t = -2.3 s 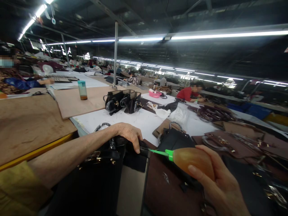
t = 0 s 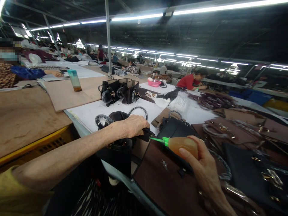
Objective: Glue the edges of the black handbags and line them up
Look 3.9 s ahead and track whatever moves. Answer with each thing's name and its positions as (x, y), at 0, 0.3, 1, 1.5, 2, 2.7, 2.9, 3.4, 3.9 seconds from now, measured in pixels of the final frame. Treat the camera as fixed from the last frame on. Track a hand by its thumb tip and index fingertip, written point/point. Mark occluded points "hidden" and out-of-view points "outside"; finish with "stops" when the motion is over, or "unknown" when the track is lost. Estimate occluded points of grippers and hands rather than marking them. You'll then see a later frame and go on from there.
black handbag with plastic-wrapped handles: (122, 150) (121, 150) (122, 152) (121, 154) (116, 156) (109, 160) (109, 163) (106, 171) (113, 154)
glue squeeze bottle with green nozzle: (181, 147) (179, 152) (177, 156) (169, 164) (165, 168) (164, 175) (163, 179) (168, 177) (172, 161)
left hand: (142, 132)/(144, 132) (141, 133)/(143, 133) (141, 135)/(143, 134) (140, 138)/(143, 137) (131, 151)/(138, 148) (117, 175)/(135, 159) (117, 176)/(134, 163) (121, 159)/(126, 154) (133, 147)/(137, 143)
right hand: (182, 147)/(187, 138) (181, 154)/(186, 144) (177, 157)/(183, 147) (170, 166)/(175, 155) (165, 168)/(169, 158) (165, 173)/(167, 166) (164, 177)/(167, 168) (170, 172)/(170, 166) (173, 157)/(173, 154)

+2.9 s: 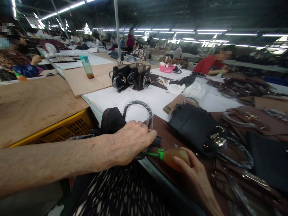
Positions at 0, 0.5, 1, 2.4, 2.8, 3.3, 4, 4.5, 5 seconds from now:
black handbag with plastic-wrapped handles: (125, 138) (123, 144) (128, 130) (119, 137) (129, 133) stops
glue squeeze bottle with green nozzle: (175, 158) (180, 157) (186, 143) (171, 141) (174, 140) (174, 140) (174, 144) (172, 152) (172, 154)
left hand: (133, 150)/(148, 141) (136, 136)/(141, 132) (148, 125)/(151, 123) (147, 135)/(149, 130) (145, 133)/(149, 130) (145, 133)/(148, 131) (146, 134)/(148, 132) stops
right hand: (177, 156)/(179, 150) (183, 152)/(183, 148) (188, 139)/(188, 138) (166, 133)/(168, 130) (176, 139)/(178, 133) (176, 138)/(177, 134) (175, 141)/(175, 139) (174, 147)/(173, 144) (174, 150)/(173, 146)

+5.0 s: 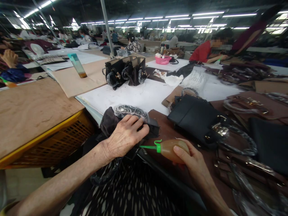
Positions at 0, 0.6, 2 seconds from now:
glue squeeze bottle with green nozzle: (173, 149) (176, 153) (173, 158)
right hand: (174, 145)/(174, 141) (177, 147)/(177, 144) (175, 152)/(171, 150)

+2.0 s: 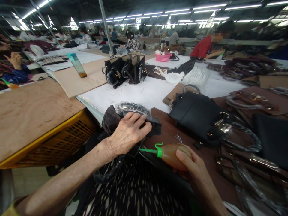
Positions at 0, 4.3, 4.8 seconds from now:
black handbag with plastic-wrapped handles: (127, 133) (151, 116) (146, 120)
glue squeeze bottle with green nozzle: (175, 155) (243, 129) (212, 79)
left hand: (146, 130)/(147, 126) (165, 147)/(162, 143) unknown
right hand: (177, 149)/(172, 147) (247, 123)/(225, 128) (216, 76)/(205, 74)

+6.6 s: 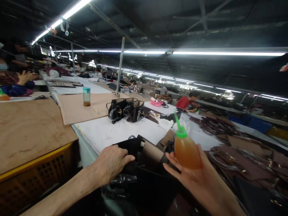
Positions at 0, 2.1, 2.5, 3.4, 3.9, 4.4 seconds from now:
black handbag with plastic-wrapped handles: (140, 174) hidden (133, 189) (127, 196) (127, 195) (126, 188)
glue squeeze bottle with green nozzle: (186, 151) (233, 214) (237, 205) (205, 191) (204, 191) (210, 190)
right hand: (195, 145)/(180, 143) (245, 208)/(225, 193) (241, 207)/(236, 187) (206, 198)/(209, 177) (204, 198)/(210, 178) (209, 190)/(212, 175)

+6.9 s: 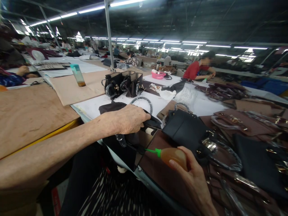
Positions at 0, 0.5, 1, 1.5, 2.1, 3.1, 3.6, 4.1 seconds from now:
black handbag with plastic-wrapped handles: (127, 137) (121, 140) (112, 146) (127, 130) (131, 147) (130, 150) stops
glue squeeze bottle with green nozzle: (173, 158) (171, 164) (166, 173) (182, 158) (182, 157) (181, 162) (181, 171) (178, 180)
left hand: (141, 125)/(142, 124) (133, 137)/(136, 134) (118, 145)/(129, 138) (133, 127)/(146, 118) (137, 143)/(149, 135) (135, 146)/(148, 138) stops
right hand: (172, 159)/(177, 149) (171, 164)/(176, 154) (164, 174)/(169, 161) (184, 157)/(188, 149) (183, 157)/(188, 151) (183, 158)/(183, 154) (184, 166)/(183, 160) (181, 176)/(179, 167)

